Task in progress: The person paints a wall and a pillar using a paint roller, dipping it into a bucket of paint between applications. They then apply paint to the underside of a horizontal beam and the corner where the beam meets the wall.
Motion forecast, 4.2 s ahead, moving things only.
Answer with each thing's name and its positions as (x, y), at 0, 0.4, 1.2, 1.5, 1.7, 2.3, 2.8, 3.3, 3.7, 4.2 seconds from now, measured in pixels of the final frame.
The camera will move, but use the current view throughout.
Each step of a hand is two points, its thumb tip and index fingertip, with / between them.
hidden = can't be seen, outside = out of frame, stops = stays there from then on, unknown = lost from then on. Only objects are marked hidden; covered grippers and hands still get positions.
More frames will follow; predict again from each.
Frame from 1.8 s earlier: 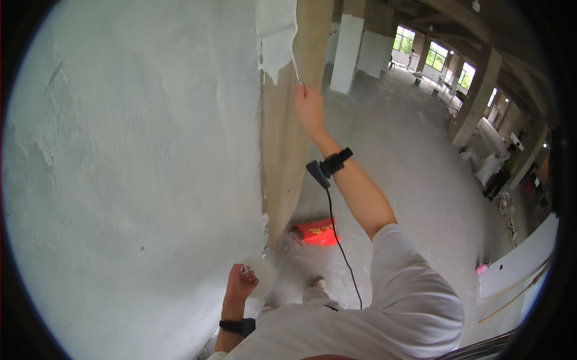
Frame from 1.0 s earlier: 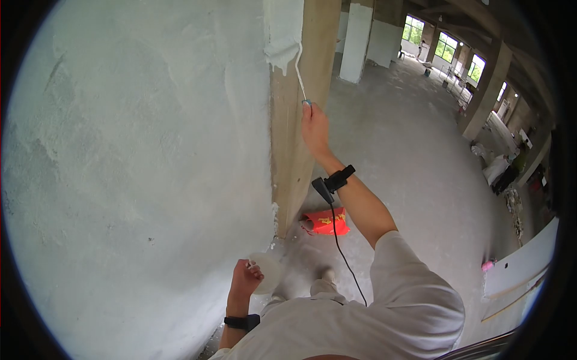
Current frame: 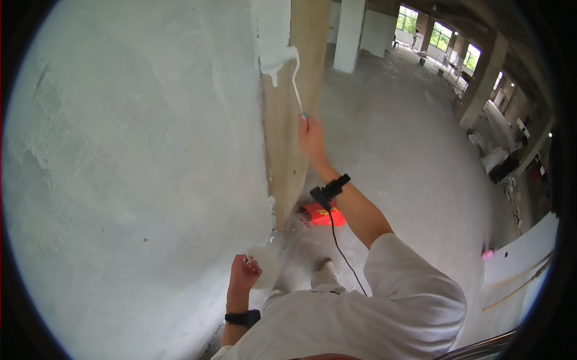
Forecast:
small paint roller with blue handle: (294, 80) (290, 72) (288, 93) (287, 81) (285, 75) (298, 81) (304, 87) (283, 98) (280, 131) (277, 137)
white paint bucket: (261, 268) (263, 264) (262, 268) (259, 271) (260, 272) (265, 261) (263, 257) (265, 258) (262, 260) (257, 269)
left hand: (246, 256)/(247, 260) (247, 254)/(249, 259) (246, 257)/(248, 261) (245, 259)/(247, 263) (248, 260)/(250, 264) (251, 252)/(255, 255) (253, 249)/(255, 252) (254, 250)/(258, 253) (251, 258)/(256, 260) (247, 268)/(251, 269)
right hand: (302, 116)/(303, 124) (301, 106)/(304, 116) (303, 127)/(305, 136) (319, 105)/(325, 113) (320, 90)/(330, 95) (333, 91)/(344, 97) (335, 115)/(344, 123) (291, 132)/(294, 140) (281, 162)/(282, 167) (274, 165)/(274, 170)

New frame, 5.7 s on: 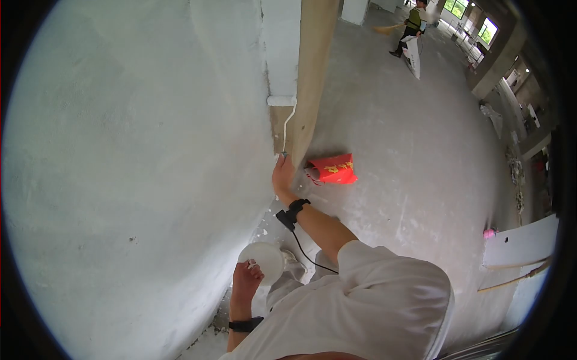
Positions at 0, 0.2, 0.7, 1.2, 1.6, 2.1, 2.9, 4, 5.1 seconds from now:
small paint roller with blue handle: (287, 121) (289, 113) (301, 54) (315, 119) (321, 113) (318, 145) (326, 238) (353, 205) (338, 202)
white paint bucket: (261, 264) (262, 266) (269, 270) (285, 272) (289, 273) (292, 264) (321, 233) (330, 218) (313, 226)
left hand: (248, 262)/(251, 265) (248, 265)/(252, 267) (253, 270)/(258, 271) (268, 273)/(272, 275) (274, 275)/(280, 277) (272, 262)/(278, 262) (305, 230)/(310, 233) (310, 210)/(318, 212) (297, 213)/(304, 216)
right hand: (281, 155)/(282, 161) (284, 149)/(285, 154) (294, 103)/(293, 109) (313, 157)/(312, 162) (322, 152)/(323, 156) (328, 179)/(330, 181) (343, 238)/(349, 244) (386, 212)/(389, 209) (376, 210)/(379, 207)

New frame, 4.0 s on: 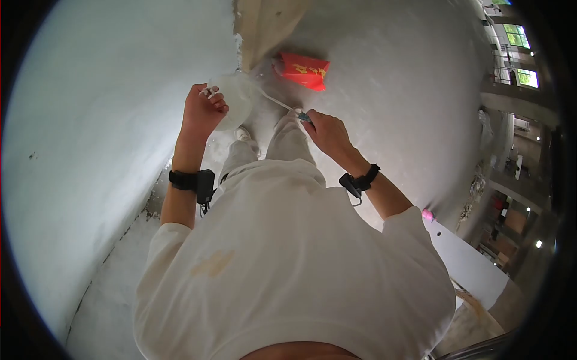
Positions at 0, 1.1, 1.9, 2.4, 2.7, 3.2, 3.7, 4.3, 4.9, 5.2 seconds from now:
small paint roller with blue handle: (267, 96) (249, 87) (238, 75) (227, 79) (247, 41) outside outside outside (259, 11) (253, 4)
white paint bucket: (228, 102) (206, 107) (191, 110) (185, 116) (187, 111) (191, 116) (187, 121) (183, 126) (178, 131) (179, 134)
left hand: (206, 85)/(215, 91) (191, 87)/(198, 92) (182, 87)/(191, 92) (175, 94)/(183, 96) (173, 95)/(182, 98) (177, 99)/(184, 102) (180, 118)/(186, 118) (173, 138)/(178, 134) (169, 144)/(173, 139) (170, 147)/(175, 142)
right hand: (306, 122)/(313, 120) (291, 113)/(299, 112) (281, 91)/(287, 82) (272, 89)/(279, 80) (284, 68)/(293, 81) (283, 20)/(285, 31) (243, 23)/(242, 31) (238, 30)/(237, 33) (237, 43)/(235, 48) (237, 38)/(234, 46)

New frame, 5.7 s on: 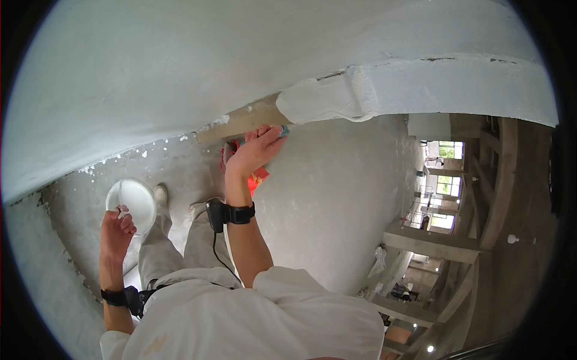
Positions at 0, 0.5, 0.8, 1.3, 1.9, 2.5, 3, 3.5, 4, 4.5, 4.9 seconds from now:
small paint roller with blue handle: (335, 116) (280, 125) (331, 118) (403, 115) (376, 120) (324, 116) (322, 113) (292, 129) (270, 157) (309, 128) (305, 115)
white paint bucket: (132, 206) (133, 206) (130, 212) (122, 219) (124, 222) (121, 226) (117, 224) (134, 220) (138, 217) (135, 217) (133, 220)
left hand: (117, 213)/(124, 211) (118, 215)/(124, 212) (117, 217)/(122, 214) (111, 219)/(117, 219) (113, 219)/(118, 220) (115, 222)/(121, 224) (116, 219)/(121, 220) (132, 216)/(138, 217) (133, 214)/(139, 214) (126, 215)/(133, 215) (126, 217)/(134, 216)
right hand: (280, 128)/(267, 134) (240, 143)/(232, 147) (274, 128)/(261, 135) (336, 128)/(322, 134) (340, 168)/(331, 171) (336, 158)/(334, 169) (351, 153)/(358, 157) (346, 148)/(361, 145) (314, 179)/(317, 186) (354, 127)/(364, 117) (357, 113)/(362, 106)

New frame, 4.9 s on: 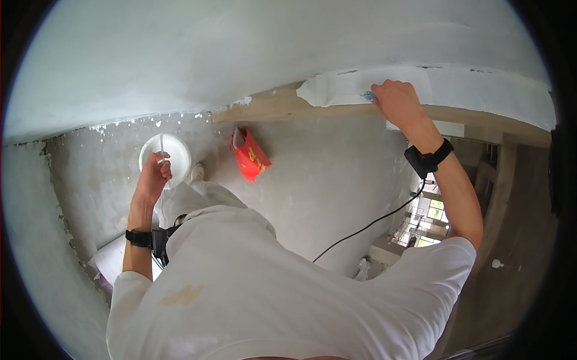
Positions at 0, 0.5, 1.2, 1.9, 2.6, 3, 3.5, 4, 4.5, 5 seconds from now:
small paint roller with blue handle: (341, 95) (302, 97) (339, 95) (346, 105) (278, 98) (291, 95) (273, 107) (290, 100) (262, 102) (277, 96)
white paint bucket: (166, 160) (160, 154) (157, 157) (155, 158) (152, 158) stops
left hand: (161, 155)/(167, 157) (156, 155)/(163, 156) (152, 153)/(159, 154) stops
right hand: (377, 100)/(381, 96) (330, 94)/(330, 95) (376, 95)/(379, 94) (386, 106)/(386, 103) (295, 90)/(296, 90) (314, 87)/(318, 81) (292, 100)/(293, 100) (313, 92)/(314, 90) (275, 93)/(277, 93) (298, 89)/(300, 86)

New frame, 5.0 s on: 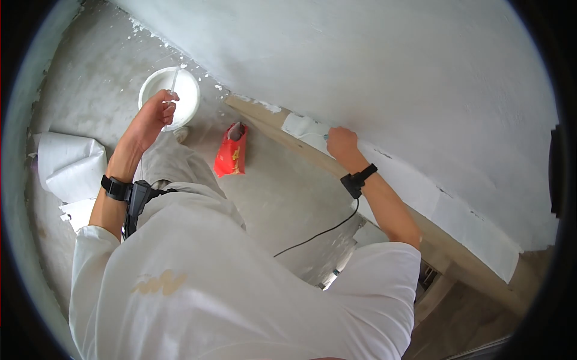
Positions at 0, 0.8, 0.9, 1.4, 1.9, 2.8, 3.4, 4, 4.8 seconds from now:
small paint roller with blue handle: (310, 132) (334, 142) (351, 153) (401, 191) (367, 157) (454, 248) (335, 151) (278, 111) (237, 115)
white paint bucket: (170, 98) (169, 101) (173, 101) (174, 101) (173, 101) (191, 106) (177, 98) (177, 90) (172, 95)
left hand: (171, 96)/(176, 100) (173, 95)/(177, 101) (175, 95)/(178, 102) (176, 94)/(179, 101) (174, 95)/(177, 101) (192, 95)/(194, 103) (178, 93)/(181, 99) stops
right hand: (332, 141)/(334, 138) (359, 150)/(363, 148) (378, 165)/(384, 162) (432, 215)/(438, 208) (394, 171)/(400, 167) (473, 283)/(477, 279) (353, 161)/(356, 160) (287, 111)/(287, 112) (253, 129)/(259, 130)

